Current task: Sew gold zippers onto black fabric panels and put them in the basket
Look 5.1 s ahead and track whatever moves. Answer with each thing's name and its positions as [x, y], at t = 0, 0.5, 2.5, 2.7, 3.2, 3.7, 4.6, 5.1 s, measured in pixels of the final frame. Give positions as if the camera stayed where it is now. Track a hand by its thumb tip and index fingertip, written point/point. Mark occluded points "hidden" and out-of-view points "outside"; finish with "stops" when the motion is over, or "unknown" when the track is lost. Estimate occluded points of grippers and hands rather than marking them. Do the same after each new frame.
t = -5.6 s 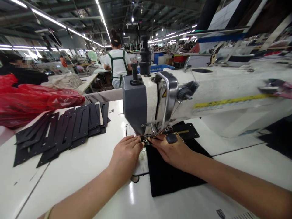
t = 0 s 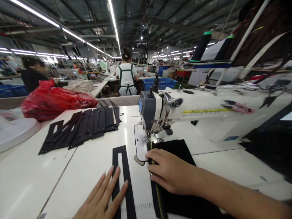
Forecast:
black fabric panel with gold zipper: [180, 198] [179, 194] [187, 157] [187, 156] [184, 154] [182, 145] [180, 143] [183, 144]
black slotted strip: [123, 182] [123, 184] [159, 168] [156, 170] [156, 167] [158, 157] stops
left hand: [114, 204]/[129, 185] [109, 176]/[124, 164] unknown
right hand: [152, 177]/[153, 176] [158, 162]/[150, 154] [161, 167]/[154, 149] [162, 169]/[154, 151] [165, 168]/[151, 151] [164, 155]/[152, 143] [165, 156]/[153, 142] [164, 154]/[153, 140]

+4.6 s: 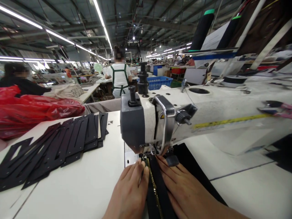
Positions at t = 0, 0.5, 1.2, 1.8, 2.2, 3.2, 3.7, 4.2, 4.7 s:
black fabric panel with gold zipper: [189, 169] [194, 170] [191, 196] [195, 200] [197, 199] [190, 164] [190, 202] [184, 200] [181, 178]
black slotted strip: [155, 192] [157, 195] [156, 202] [160, 208] [160, 203] [152, 172] [154, 186] [158, 188] [156, 188]
left hand: [146, 181]/[150, 168] [147, 179]/[153, 165] [139, 177]/[151, 169] [145, 192]/[153, 184] [146, 187]/[154, 180] [141, 184]/[153, 171] [141, 188]/[152, 176] [146, 184]/[155, 174] [145, 190]/[155, 175]

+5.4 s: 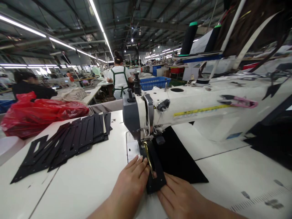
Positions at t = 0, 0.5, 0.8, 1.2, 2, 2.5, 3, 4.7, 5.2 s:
black fabric panel with gold zipper: [173, 155] [171, 150] [170, 145] [169, 142] [170, 140] [169, 138] [170, 138] hidden [167, 160]
black slotted strip: [150, 161] [148, 153] [148, 147] [147, 145] [145, 147] [144, 147] [144, 147] hidden [167, 149]
left hand: [149, 174]/[153, 168] [146, 162]/[150, 159] [146, 156]/[150, 153] [141, 153]/[148, 153] [143, 157]/[147, 154] [142, 152]/[145, 153] [141, 152]/[144, 154] unknown
right hand: [163, 193]/[154, 193] [158, 177]/[152, 179] [153, 169]/[151, 171] [152, 160]/[149, 163] [151, 150]/[145, 147] [150, 147]/[145, 148] [150, 148]/[147, 152] unknown

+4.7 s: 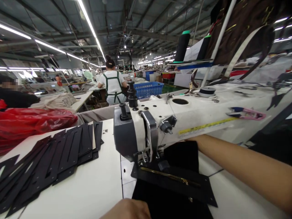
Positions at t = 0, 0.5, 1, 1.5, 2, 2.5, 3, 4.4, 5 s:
black fabric panel with gold zipper: hidden [171, 183] [177, 192] outside outside [176, 217] [173, 210] outside outside
black slotted strip: hidden [169, 168] [167, 166] [171, 162] [172, 160] [169, 158] [169, 155] [158, 201] [165, 188]

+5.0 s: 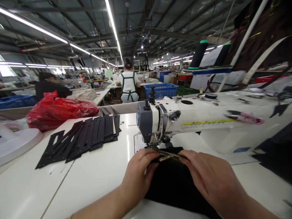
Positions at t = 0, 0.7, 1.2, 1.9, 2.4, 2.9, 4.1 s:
black fabric panel with gold zipper: [170, 179] [181, 179] [174, 178] [177, 181] [179, 184] [177, 184] [180, 180]
black slotted strip: [168, 155] [173, 152] [172, 155] [176, 158] [174, 157] [170, 149] [159, 177]
left hand: [157, 163]/[164, 157] [166, 170]/[169, 171] [164, 163]/[169, 159] [176, 164]/[179, 169] [168, 167]/[172, 160] [160, 153]/[164, 152] [151, 168]/[156, 168]
right hand: [185, 159]/[179, 157] [193, 155]/[189, 159] [189, 165]/[182, 162] [189, 167]/[180, 159] [191, 164]/[182, 159] unknown

